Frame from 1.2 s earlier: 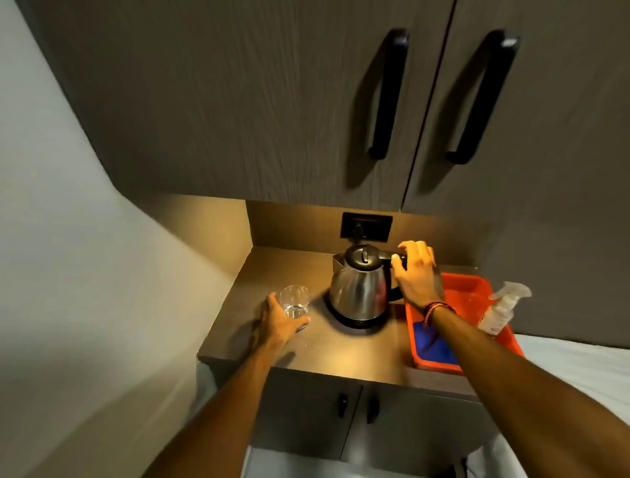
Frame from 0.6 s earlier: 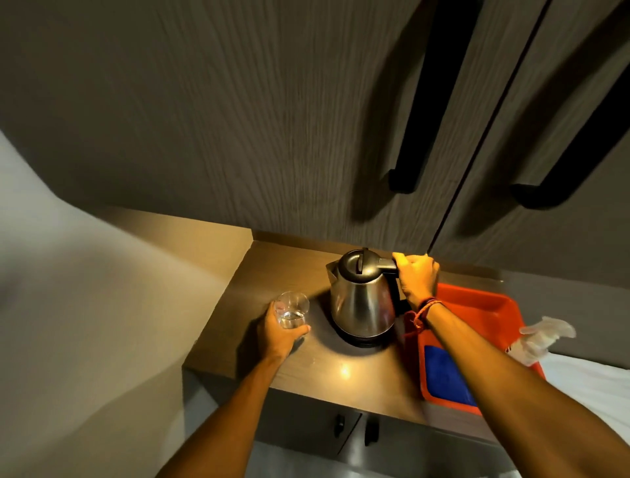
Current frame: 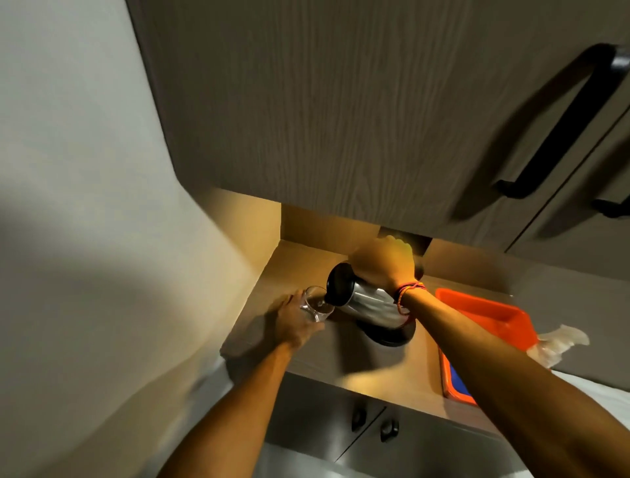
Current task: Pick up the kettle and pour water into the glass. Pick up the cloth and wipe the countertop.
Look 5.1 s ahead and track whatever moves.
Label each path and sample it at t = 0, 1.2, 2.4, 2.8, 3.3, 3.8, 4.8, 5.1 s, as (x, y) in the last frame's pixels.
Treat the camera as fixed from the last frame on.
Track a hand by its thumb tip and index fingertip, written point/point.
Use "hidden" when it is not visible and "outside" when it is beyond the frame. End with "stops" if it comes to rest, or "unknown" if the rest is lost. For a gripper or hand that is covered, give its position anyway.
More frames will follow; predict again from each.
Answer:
steel electric kettle: (368, 299) (371, 298) (400, 302) stops
clear drinking glass: (316, 304) (319, 305) (321, 305) (321, 305) (321, 305) (321, 305) (290, 285) (278, 274)
blue folded cloth: (460, 380) (460, 380) (460, 380) (460, 371) (454, 339) (336, 353) (332, 330) (317, 305)
left hand: (327, 322)/(313, 300) (329, 323)/(314, 297) (358, 303)/(333, 272) (462, 384)/(456, 371) (443, 357)/(430, 348) (333, 355)/(319, 362) (308, 297)/(286, 273) (296, 287)/(271, 262)
right hand: (365, 252)/(375, 260) (361, 249)/(382, 267) (473, 313)/(462, 317) (472, 366)/(488, 369) (459, 337)/(471, 338) (353, 355)/(363, 337) (332, 333)/(343, 312) (310, 308)/(318, 288)

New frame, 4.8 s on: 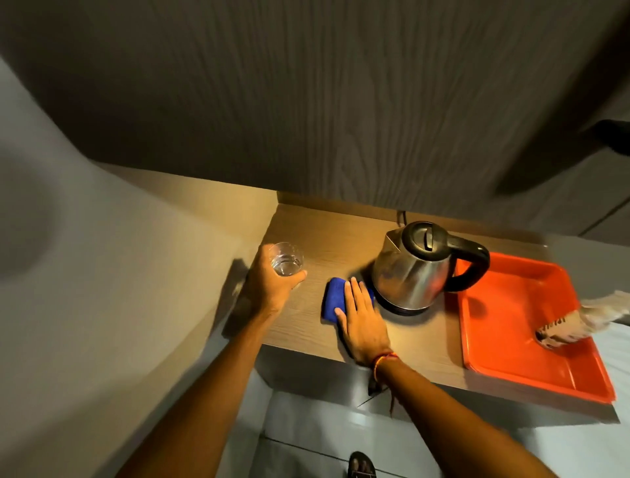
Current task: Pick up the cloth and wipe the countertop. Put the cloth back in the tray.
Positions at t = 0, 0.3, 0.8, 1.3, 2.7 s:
clear drinking glass: (286, 261) (269, 253) (286, 251) (332, 283) (349, 296)
blue folded cloth: (341, 300) (323, 275) (323, 319) (381, 339) (490, 339)
left hand: (308, 273)/(281, 248) (292, 264)/(261, 239) (308, 266)/(280, 236) (347, 299)/(326, 267) (497, 334)/(481, 344)
right hand: (339, 308)/(351, 283) (313, 282)/(321, 258) (311, 338)/(317, 304) (391, 346)/(390, 324) (503, 340)/(515, 330)

